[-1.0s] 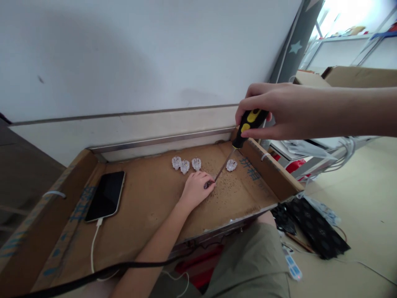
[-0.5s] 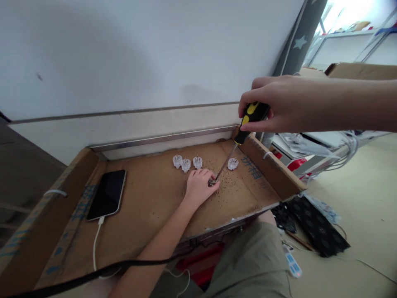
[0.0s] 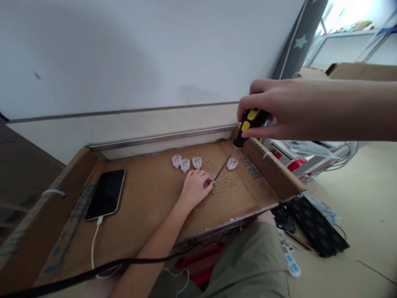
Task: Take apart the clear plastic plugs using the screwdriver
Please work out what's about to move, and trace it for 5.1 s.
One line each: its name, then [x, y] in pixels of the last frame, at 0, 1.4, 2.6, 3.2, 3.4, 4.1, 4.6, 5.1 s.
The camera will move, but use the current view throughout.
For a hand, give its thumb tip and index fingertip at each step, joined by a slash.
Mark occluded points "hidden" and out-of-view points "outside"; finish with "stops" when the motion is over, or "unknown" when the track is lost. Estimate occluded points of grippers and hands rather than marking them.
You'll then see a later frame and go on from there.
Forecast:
black and yellow screwdriver: [241, 137] [234, 135] [236, 134] [239, 134] [240, 135] [257, 148] [236, 191] [239, 190]
left hand: [212, 182]/[211, 184] [218, 181]/[214, 182] [217, 181]/[214, 180] [213, 182]/[212, 183] [213, 180]/[212, 181] [191, 177]/[190, 178] [191, 180]/[191, 180] [190, 183]/[192, 181]
right hand: [244, 134]/[242, 121] [235, 130]/[232, 118] [237, 128]/[235, 116] [240, 130]/[238, 117] [242, 130]/[239, 117] [271, 154]/[270, 142] [243, 202]/[244, 194] [243, 201]/[245, 193]

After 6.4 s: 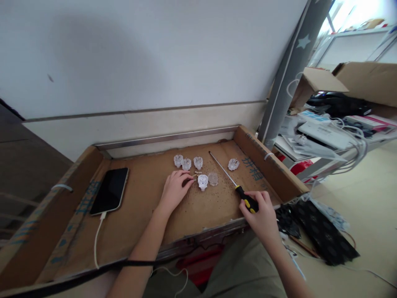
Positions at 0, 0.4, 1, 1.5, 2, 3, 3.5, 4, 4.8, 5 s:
black and yellow screwdriver: [239, 191] [240, 191] [240, 190] [239, 191] [242, 181] [248, 134] [244, 133] [242, 132] [233, 131] [232, 130]
left hand: [193, 181]/[193, 180] [196, 176]/[197, 176] [213, 179]/[213, 180] stops
right hand: [244, 202]/[246, 195] [244, 201]/[246, 195] [244, 201]/[246, 194] [244, 201]/[246, 195] [254, 198]/[253, 187] [251, 89]/[255, 114] [242, 92]/[248, 114] [241, 89]/[248, 112] [224, 90]/[236, 117] [227, 91]/[237, 116]

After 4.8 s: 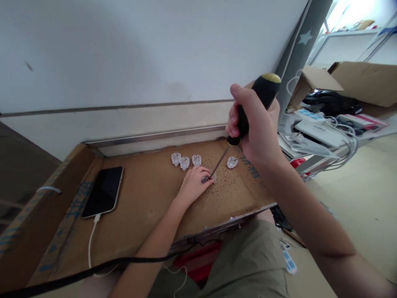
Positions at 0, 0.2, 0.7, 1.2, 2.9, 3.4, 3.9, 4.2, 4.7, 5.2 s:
black and yellow screwdriver: [239, 128] [238, 128] [239, 127] [236, 127] hidden [231, 131] [227, 129] [236, 130] [223, 129] [222, 123]
right hand: [232, 83]/[242, 113] [234, 84]/[242, 112] [233, 84]/[241, 114] [238, 79]/[230, 101] unknown

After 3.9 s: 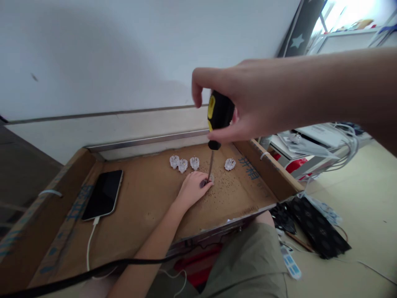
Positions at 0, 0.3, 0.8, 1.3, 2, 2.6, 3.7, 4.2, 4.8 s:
black and yellow screwdriver: [216, 134] [225, 134] [214, 133] [211, 128] [212, 131] [214, 133] [207, 134] [206, 131] [221, 135]
right hand: [212, 137]/[204, 110] [212, 127]/[231, 109] [201, 123]/[207, 102] [198, 83]/[203, 68] unknown

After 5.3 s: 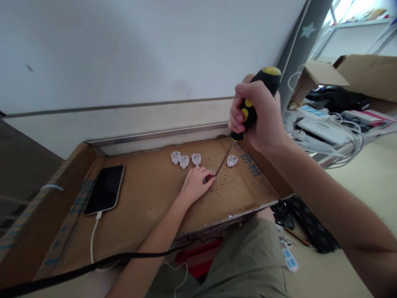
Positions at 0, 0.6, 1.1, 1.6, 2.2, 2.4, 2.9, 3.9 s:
black and yellow screwdriver: [241, 127] [241, 126] [244, 125] [233, 130] [235, 130] [233, 127] [237, 127] [225, 128]
right hand: [236, 88]/[244, 105] [237, 87]/[243, 104] [242, 84]/[247, 100] [227, 94]/[234, 111] [229, 90]/[236, 108] [242, 69]/[231, 91] [236, 104]/[245, 87] [235, 108]/[229, 65]

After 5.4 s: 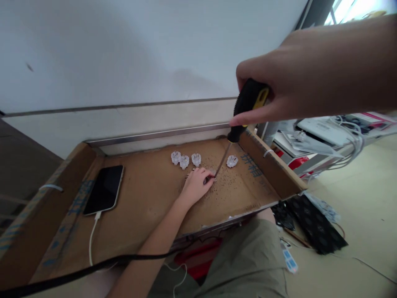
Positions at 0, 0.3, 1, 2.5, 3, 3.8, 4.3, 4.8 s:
black and yellow screwdriver: [237, 129] [238, 131] [240, 134] hidden [226, 169] [226, 174] stops
clear plastic plug cover: [212, 175] [212, 175] [213, 175] [210, 172] [196, 156] [211, 161] [204, 163] [204, 163]
whitish plastic plug body: [206, 180] [206, 180] [205, 180] [203, 177] [198, 181] stops
small metal plug prong: hidden hidden hidden hidden hidden [189, 175] [185, 158] [182, 160]
left hand: [214, 179]/[214, 178] [214, 179]/[214, 179] [214, 180]/[213, 179] [212, 175]/[212, 175] [199, 164]/[200, 162] [188, 177]/[188, 175] [186, 160]/[187, 157] [183, 162]/[184, 158]

